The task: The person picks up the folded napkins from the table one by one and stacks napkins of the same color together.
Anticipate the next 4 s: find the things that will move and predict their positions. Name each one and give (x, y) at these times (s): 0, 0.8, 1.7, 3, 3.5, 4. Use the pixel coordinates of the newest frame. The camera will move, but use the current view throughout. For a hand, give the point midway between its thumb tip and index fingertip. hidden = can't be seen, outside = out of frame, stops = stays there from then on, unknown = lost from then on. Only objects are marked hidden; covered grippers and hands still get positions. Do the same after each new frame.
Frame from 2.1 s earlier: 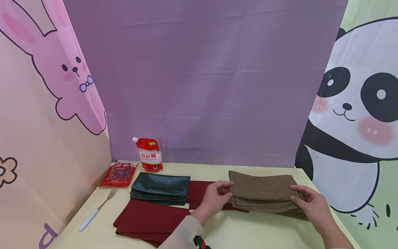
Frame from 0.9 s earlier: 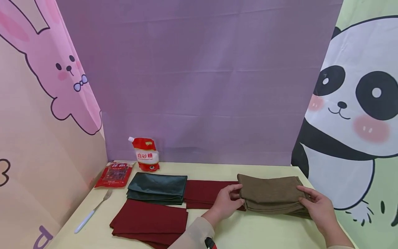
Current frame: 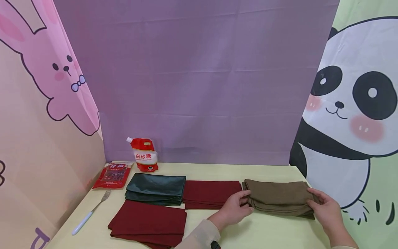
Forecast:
left hand: (258, 196) (259, 198) (258, 197) (233, 185) (220, 184) (203, 182)
right hand: (310, 191) (313, 197) (314, 197) (304, 188) (288, 183) (268, 179)

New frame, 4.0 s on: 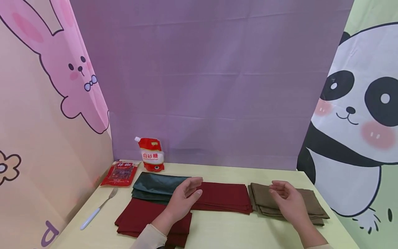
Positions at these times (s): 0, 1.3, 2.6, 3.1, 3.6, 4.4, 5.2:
left hand: (209, 183) (161, 181) (146, 191) (145, 191) (143, 193) (144, 197) (144, 200)
right hand: (275, 183) (237, 182) (207, 191) (200, 198) (196, 205) (196, 210) (197, 211)

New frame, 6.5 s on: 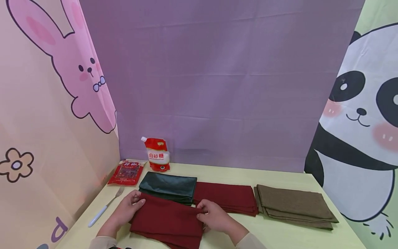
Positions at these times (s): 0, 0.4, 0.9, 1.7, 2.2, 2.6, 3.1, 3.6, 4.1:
folded dark red napkin: (167, 219) (168, 219) (172, 214) (184, 209) (195, 201) (204, 195) (212, 188) (218, 184) (223, 180)
left hand: (154, 196) (156, 194) (157, 190) (169, 191) (178, 186) (185, 181) (193, 174) (200, 170) (204, 170)
right hand: (204, 210) (203, 206) (205, 197) (215, 194) (225, 190) (233, 185) (242, 178) (249, 176) (254, 174)

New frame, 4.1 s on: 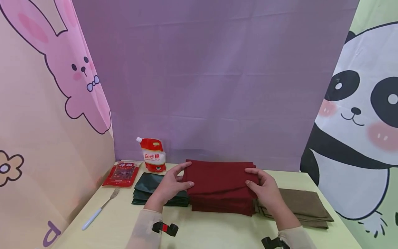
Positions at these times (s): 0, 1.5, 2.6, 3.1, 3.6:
folded dark red napkin: (220, 181) (222, 185) (223, 189) (222, 193) (222, 194)
left hand: (201, 170) (206, 176) (206, 180) (206, 185) (206, 186)
right hand: (251, 174) (252, 176) (253, 181) (252, 184) (253, 186)

